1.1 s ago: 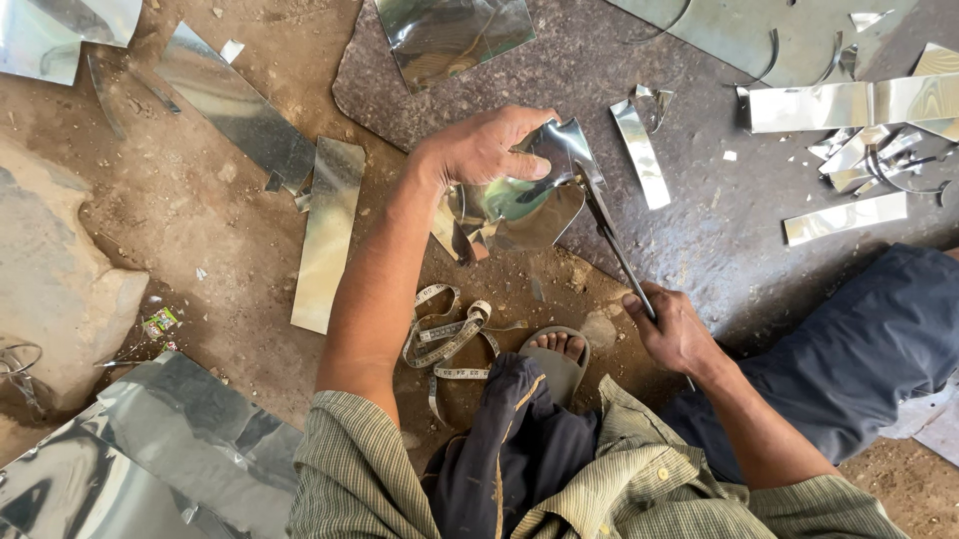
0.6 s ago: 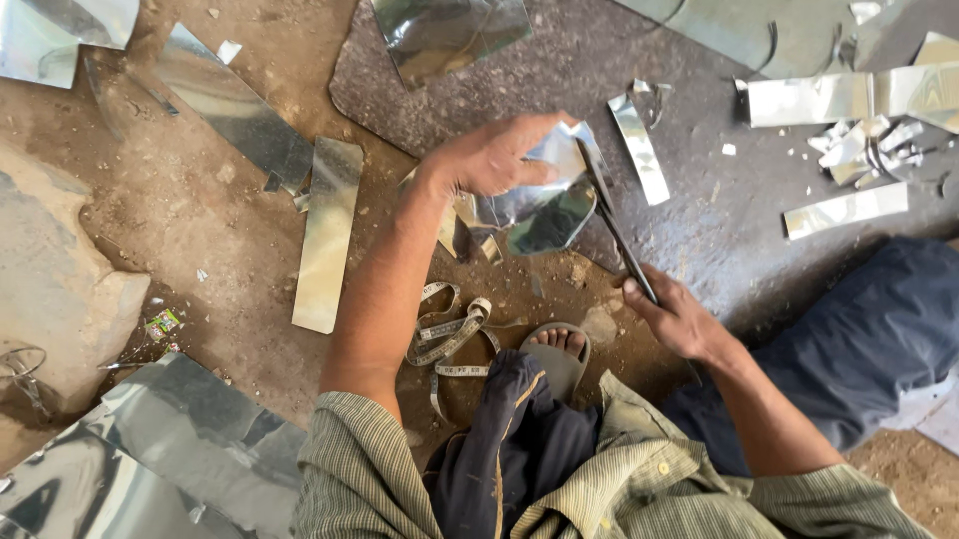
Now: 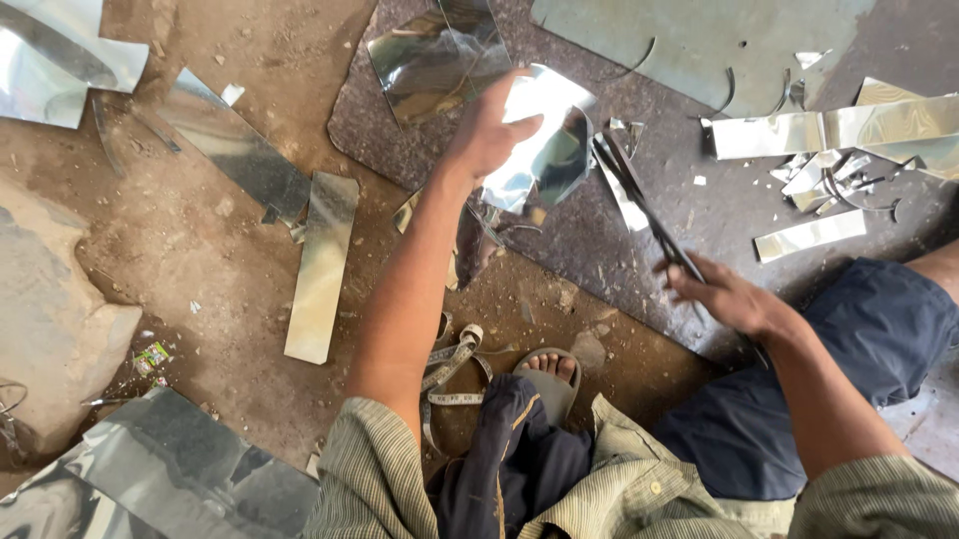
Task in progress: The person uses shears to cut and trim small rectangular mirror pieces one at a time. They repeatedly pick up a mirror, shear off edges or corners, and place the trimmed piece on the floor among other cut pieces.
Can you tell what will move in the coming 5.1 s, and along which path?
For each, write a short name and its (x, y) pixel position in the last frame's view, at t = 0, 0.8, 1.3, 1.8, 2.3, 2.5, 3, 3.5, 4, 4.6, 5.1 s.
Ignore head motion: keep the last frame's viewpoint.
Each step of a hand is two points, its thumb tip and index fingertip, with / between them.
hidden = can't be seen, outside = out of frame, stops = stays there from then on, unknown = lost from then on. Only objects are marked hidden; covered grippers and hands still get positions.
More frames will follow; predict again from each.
long metal shears: (659, 232) (613, 269) (613, 269) (613, 269) (613, 269) (613, 269) (613, 269) (613, 269) (613, 269) (613, 269) (620, 254)
small trimmed mirror piece: (536, 142) (577, 173) (572, 179) (580, 206) (579, 219) (582, 218) (455, 258) (246, 408) (263, 403) stops
long mirror strip: (321, 268) (321, 268) (321, 268) (321, 268) (321, 268) (321, 268) (321, 268) (321, 268) (323, 236) (236, 207) (279, 190)
rectangular mirror sheet: (462, 247) (462, 247) (462, 247) (462, 247) (462, 247) (462, 247) (462, 247) (462, 247) (462, 247) (462, 247) (437, 240)
left hand: (546, 116)/(536, 67) (516, 176)/(531, 165) (531, 198)/(531, 189) (535, 178)/(540, 192) (536, 190)/(533, 212) (531, 201)/(541, 217) (408, 273)/(405, 265) (255, 411)/(249, 435) (325, 301)/(285, 285) (240, 225)/(235, 237) (457, 262)/(419, 185)
right hand: (672, 275)/(664, 276) (650, 156)/(622, 181) (649, 156)/(631, 174) (622, 184)/(624, 210) (625, 195)/(624, 213) (594, 210)/(595, 224) (610, 243)/(606, 246) (598, 288)/(591, 291) (621, 287)/(616, 288) (637, 308)/(632, 308) (644, 291)/(662, 289)

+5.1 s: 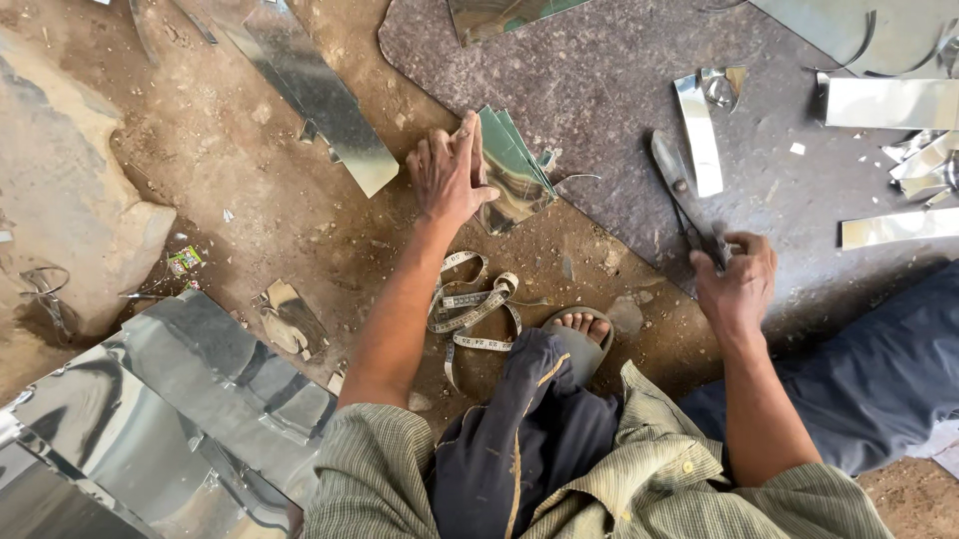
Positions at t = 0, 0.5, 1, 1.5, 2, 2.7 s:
long metal shears: (689, 214) (701, 231) (728, 257) (645, 262) stops
rectangular mirror sheet: (506, 169) (483, 145) (617, 59) (700, 101) (706, 105) (707, 110)
left hand: (497, 201)/(469, 109) (425, 151)/(423, 174) (550, 89)/(545, 108) (620, 67)/(639, 89) (624, 77)/(650, 86) (624, 80)/(648, 93)
right hand: (695, 258)/(716, 258) (684, 282)/(688, 283) (678, 289)/(672, 317) (658, 321)/(644, 305) (649, 315)/(636, 298) (650, 312)/(634, 320)

